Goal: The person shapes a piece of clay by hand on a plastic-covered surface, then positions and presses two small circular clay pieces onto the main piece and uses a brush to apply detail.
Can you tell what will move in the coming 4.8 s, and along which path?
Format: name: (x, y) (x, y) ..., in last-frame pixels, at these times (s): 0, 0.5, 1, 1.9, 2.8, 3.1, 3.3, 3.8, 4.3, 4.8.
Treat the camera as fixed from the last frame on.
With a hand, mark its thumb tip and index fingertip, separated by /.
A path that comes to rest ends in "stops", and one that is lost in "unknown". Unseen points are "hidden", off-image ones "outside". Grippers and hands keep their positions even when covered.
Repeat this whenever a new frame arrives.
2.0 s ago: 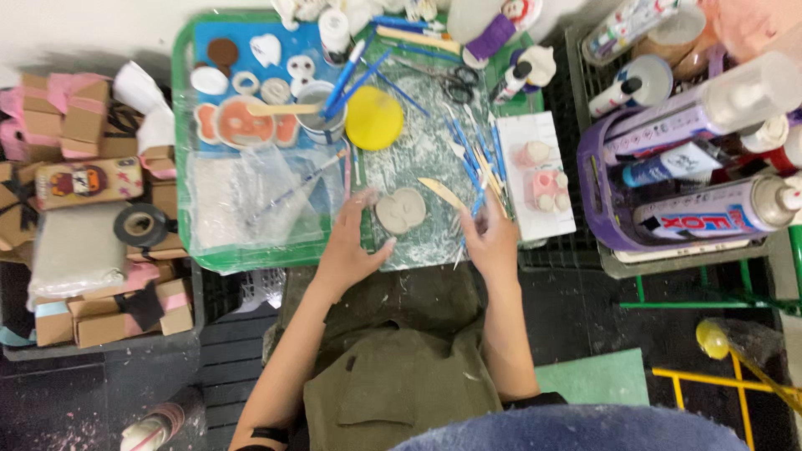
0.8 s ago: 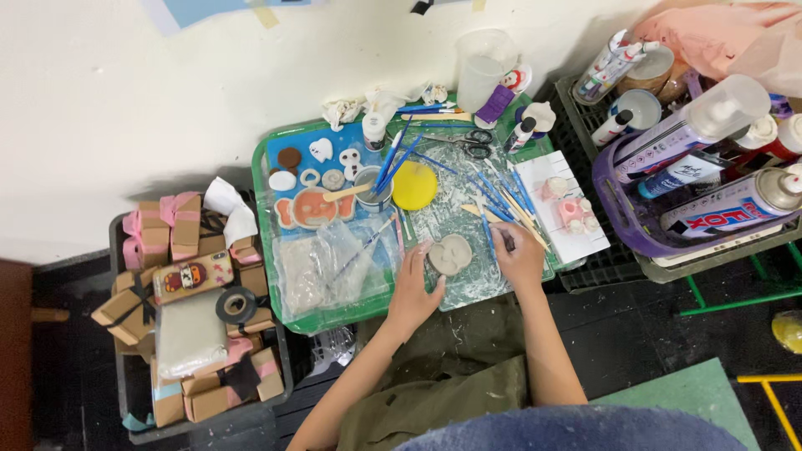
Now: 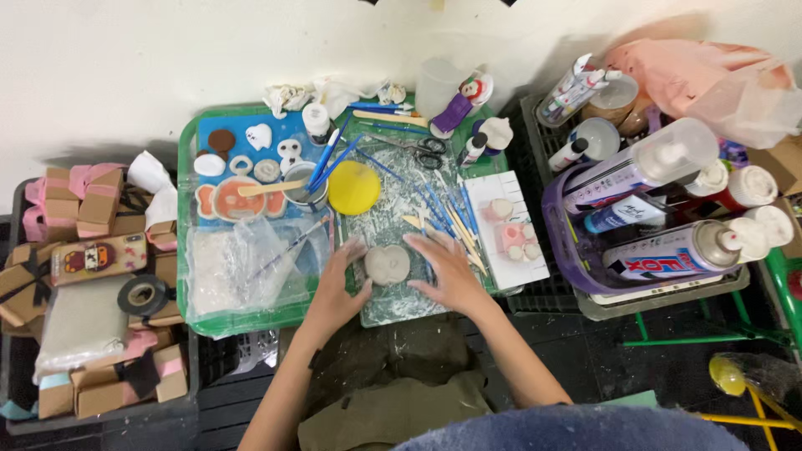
left hand: (370, 282)/(354, 236) (376, 286)/(366, 242) (371, 278)/(352, 233) (367, 276)/(347, 234) (374, 307)/(362, 260) (375, 305)/(360, 261) (375, 304)/(361, 261) (373, 298)/(352, 253) (373, 298)/(353, 254) (363, 299)/(336, 255)
right hand: (409, 287)/(407, 237) (406, 280)/(406, 240) (401, 273)/(404, 232) (398, 272)/(400, 235) (402, 303)/(407, 257) (402, 300)/(404, 260) (401, 299)/(404, 258) (400, 293)/(402, 251) (404, 288)/(411, 246) (435, 268)/(439, 247)

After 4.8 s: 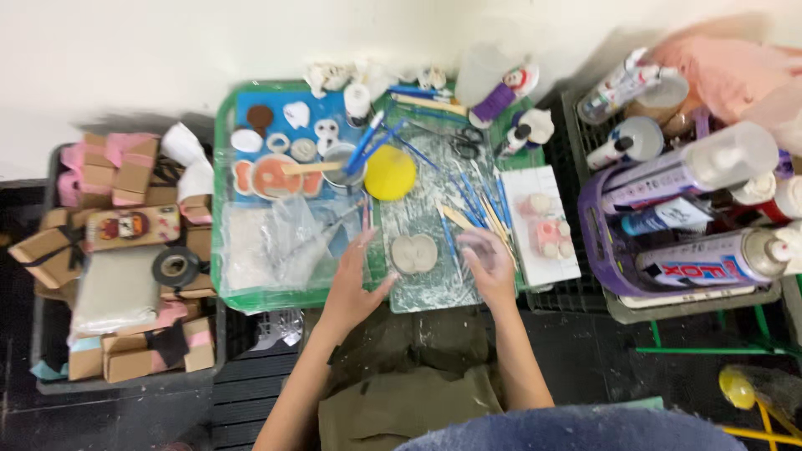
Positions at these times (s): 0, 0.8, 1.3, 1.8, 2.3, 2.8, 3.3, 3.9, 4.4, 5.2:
white clay figure with black spots: (327, 137) (327, 137) (325, 136) (325, 100) (385, 204) (386, 220) (359, 222) (224, 114) (250, 83) (251, 77)
small paint bottle with white cap: (357, 103) (357, 103) (357, 103) (357, 103) (357, 103) (357, 103) (357, 103) (357, 103) (356, 96) (409, 90)
left hand: (394, 277)/(371, 231) (240, 215)/(220, 187) (228, 227)/(202, 199) (253, 222)/(236, 193) (359, 234)/(351, 195) (360, 237)/(354, 217) (336, 235)/(342, 219) (198, 121)/(203, 117) (232, 83)/(228, 82) (250, 109)/(247, 102)
right hand: (466, 252)/(471, 232) (332, 125)/(320, 95) (331, 122)/(316, 106) (330, 87)/(331, 80) (404, 193)/(399, 181) (409, 214)/(401, 211) (386, 223)/(377, 211) (429, 162)/(420, 154) (359, 118)/(356, 64) (407, 108)/(414, 64)

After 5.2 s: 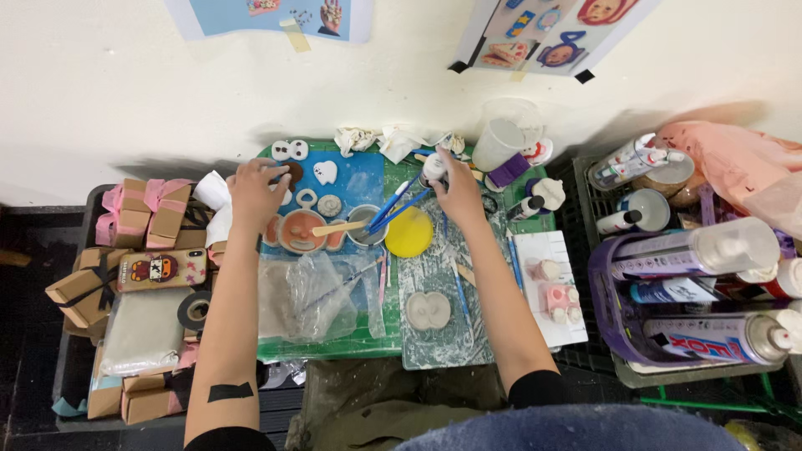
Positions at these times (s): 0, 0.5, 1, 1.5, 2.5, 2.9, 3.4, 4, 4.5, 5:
flat gray clay dish: (427, 311) (427, 311) (425, 313) (425, 311) (424, 313) (425, 313) (425, 315) (425, 302) (357, 145) (360, 167)
left hand: (287, 178)/(285, 171) (280, 228)/(275, 238) (409, 341)/(406, 296) (407, 332)/(405, 299) (409, 334)/(408, 293) (407, 334)/(408, 294) (405, 334)/(401, 299) (405, 325)/(405, 282) (339, 170)/(332, 126) (344, 179)/(342, 146)
right hand: (431, 185)/(440, 147) (436, 326)/(443, 285) (441, 336)/(441, 289) (440, 337)/(442, 291) (439, 338)/(445, 290) (438, 338)/(442, 293) (441, 327)/(443, 298) (452, 299)/(451, 271) (384, 133)/(377, 104) (376, 151)/(366, 142)

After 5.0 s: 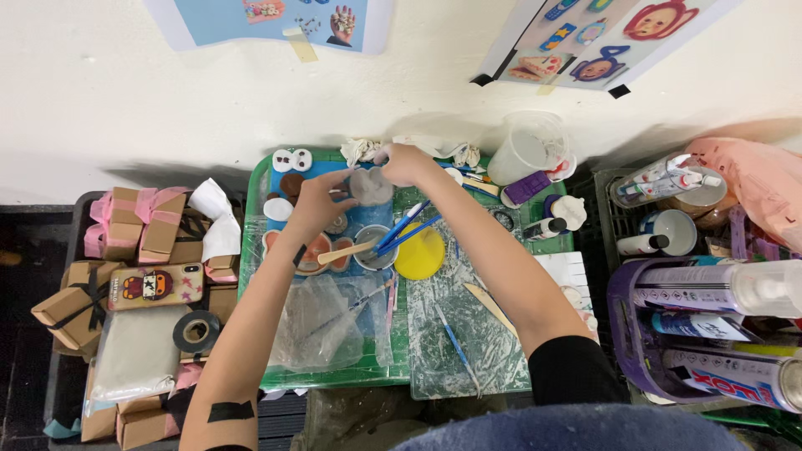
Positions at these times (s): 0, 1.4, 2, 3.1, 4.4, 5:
pink clay piece with three gray knobs: (588, 356) (588, 356) (592, 359) (592, 398) (362, 384) (347, 387)
blue sculpting tool with metal tips: (456, 345) (456, 345) (456, 345) (456, 345) (458, 368) (488, 350)
left hand: (355, 203)/(354, 168) (375, 374)/(390, 355) (379, 398)/(383, 385) (353, 395)/(346, 367) (341, 376)/(355, 359) (322, 382)/(336, 362)
right hand: (388, 168)/(377, 158) (619, 389)/(623, 366) (563, 355)/(645, 351) (568, 386)/(652, 401) (441, 355)/(447, 333) (470, 321)/(473, 322)

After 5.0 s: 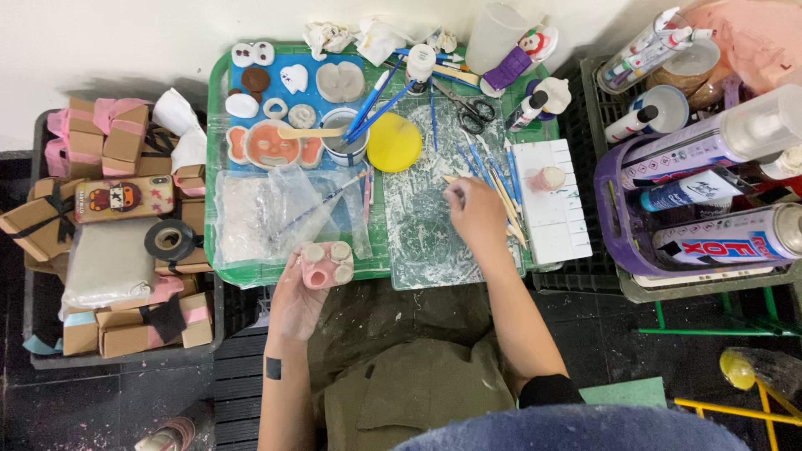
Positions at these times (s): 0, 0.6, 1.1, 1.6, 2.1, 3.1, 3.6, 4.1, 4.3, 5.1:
pink clay piece with three gray knobs: (326, 264) (374, 253) (405, 252) (411, 250) (411, 249) (411, 247) (408, 250) stops
blue sculpting tool with metal tips: (459, 197) (488, 233) stops
left hand: (298, 256)/(313, 241) (345, 244)/(362, 228) (391, 261)/(394, 231) (395, 255)/(403, 226) (395, 253)/(402, 225) (393, 251)/(398, 224) stops
right hand: (447, 195)/(450, 197) (449, 230)/(457, 234) (443, 250)/(437, 242) (437, 260)/(439, 248) (437, 258)/(436, 249) (425, 273)/(429, 247) (430, 271)/(436, 241) (438, 260)/(438, 229) (448, 252)/(441, 230) (535, 191)/(581, 160)

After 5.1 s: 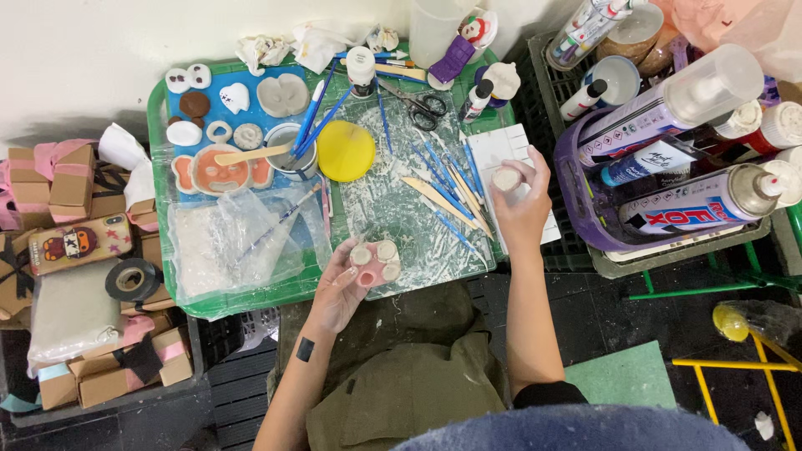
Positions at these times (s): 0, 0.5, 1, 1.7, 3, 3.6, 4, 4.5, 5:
pink clay piece with three gray knobs: (375, 263) (375, 263) (375, 264) (356, 264) (164, 223) (164, 155) (191, 116) (214, 91) (232, 66)
small pink clay piece with gray top: (506, 180) (508, 182) (512, 143) (473, 174) (284, 24) (311, 68) stops
crumpled stained tissue: (263, 50) (263, 50) (263, 50) (263, 50) (263, 50) (263, 50) (263, 53) (283, 49) (321, 45)
left hand: (354, 268)/(356, 239) (354, 267)/(356, 238) (355, 268)/(357, 241) (331, 271)/(340, 244) (106, 234)/(133, 200) (112, 147)/(143, 134) (144, 89)/(180, 85) (168, 62)/(200, 64) (195, 34)/(216, 39)
right hand: (492, 183)/(531, 148) (490, 184)/(530, 151) (492, 148)/(537, 102) (454, 180)/(487, 137) (285, 42)/outside (321, 83)/(302, 68) (276, 57)/(267, 35) (286, 37)/(276, 35) (318, 41)/(313, 27)

